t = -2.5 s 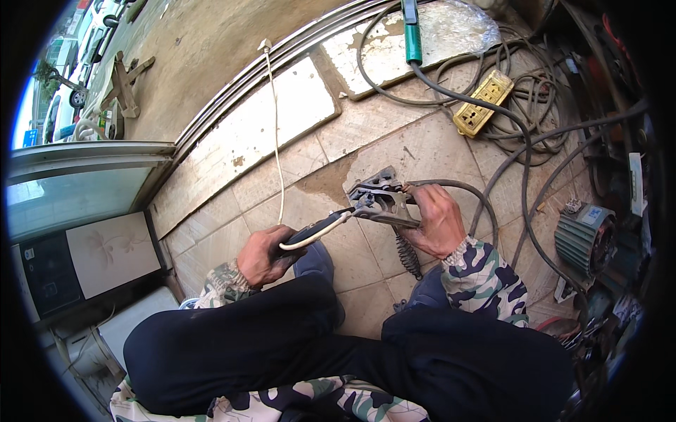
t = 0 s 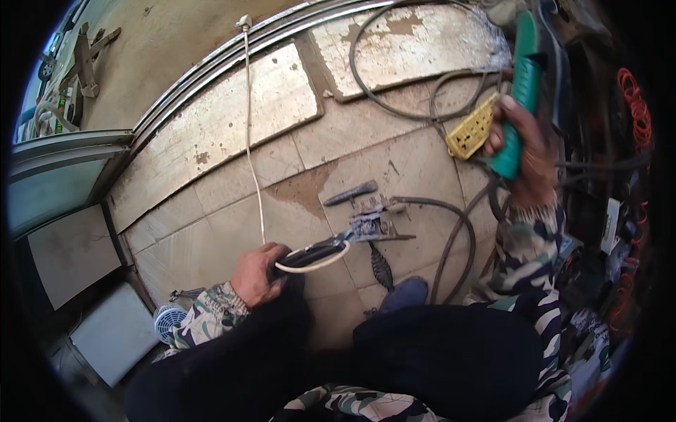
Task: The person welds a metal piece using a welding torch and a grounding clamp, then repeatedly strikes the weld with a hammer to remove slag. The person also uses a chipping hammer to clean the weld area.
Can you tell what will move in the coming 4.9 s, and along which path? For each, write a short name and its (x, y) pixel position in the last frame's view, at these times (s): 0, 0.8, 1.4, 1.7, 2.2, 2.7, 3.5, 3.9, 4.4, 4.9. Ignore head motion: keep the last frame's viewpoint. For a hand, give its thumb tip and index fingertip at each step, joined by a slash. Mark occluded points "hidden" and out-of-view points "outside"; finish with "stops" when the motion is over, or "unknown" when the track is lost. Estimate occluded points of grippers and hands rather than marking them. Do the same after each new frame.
black hinged metal tool with white cord: (332, 246) (317, 222) (317, 224) (317, 223) (318, 224) (318, 224) (319, 224) (319, 224) (318, 224) (313, 215)
metal grounding clamp: (378, 209) (370, 198) (370, 199) (370, 198) (371, 198) (371, 198) (370, 198) (371, 198) (371, 198) (365, 196)
green welding electrode holder with rod: (520, 103) (486, 303) (472, 303) (472, 303) (471, 303) (471, 303) (471, 302) (472, 303) (472, 303) (480, 303)
left hand: (284, 276)/(289, 258) (288, 257)/(281, 247) (288, 258)/(280, 251) (288, 259)/(280, 250) (289, 260)/(281, 249) (289, 259)/(282, 249) (289, 260)/(281, 249) (289, 260)/(281, 249) (289, 260)/(281, 249) (284, 255)/(278, 244)
right hand: (508, 94)/(498, 94) (450, 307)/(451, 301) (433, 307)/(435, 303) (432, 308)/(434, 303) (429, 307)/(432, 303) (430, 307)/(432, 305) (430, 307)/(433, 305) (431, 307)/(434, 305) (431, 307)/(434, 304) (436, 305)/(439, 301)

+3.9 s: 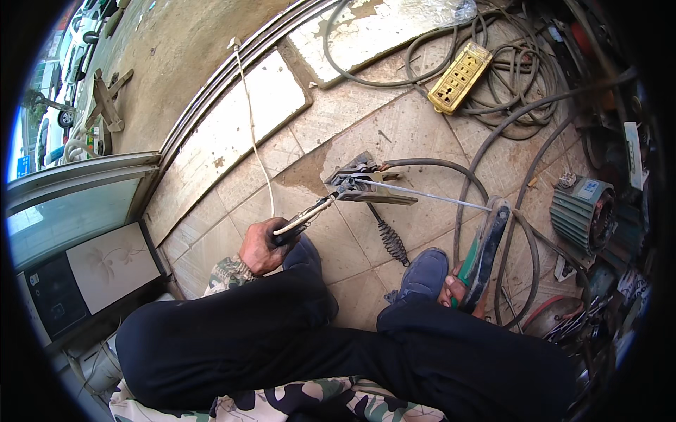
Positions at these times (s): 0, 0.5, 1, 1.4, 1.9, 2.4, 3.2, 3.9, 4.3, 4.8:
metal grounding clamp: (368, 172) (368, 171) (364, 172) (379, 188) (385, 206) (387, 206) (391, 203) stops
green welding electrode holder with rod: (482, 257) (482, 258) (490, 255) (497, 252) (497, 254) (493, 254) (513, 247) (508, 244) stops
right hand: (448, 276)/(452, 274) (448, 276)/(452, 272) (452, 271)/(456, 268) (456, 270)/(464, 264) (458, 273)/(464, 271) (456, 272)/(463, 268) (479, 271)/(490, 270) (473, 270)/(487, 272) stops

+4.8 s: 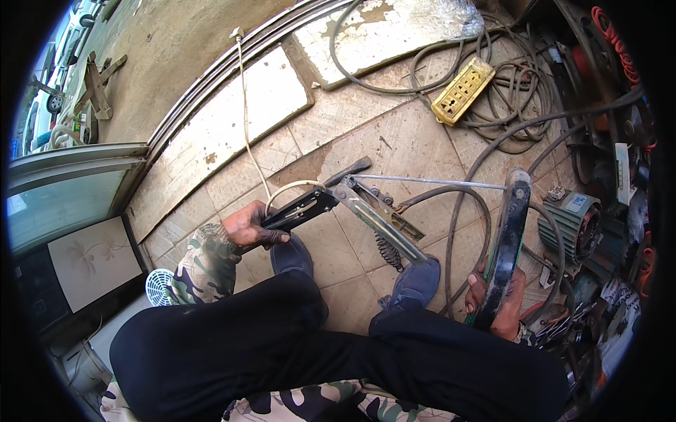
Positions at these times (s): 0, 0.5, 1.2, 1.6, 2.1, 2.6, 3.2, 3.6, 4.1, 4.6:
metal grounding clamp: (388, 209) (388, 209) (388, 210) (388, 210) (387, 211) (377, 187) (355, 167) stops

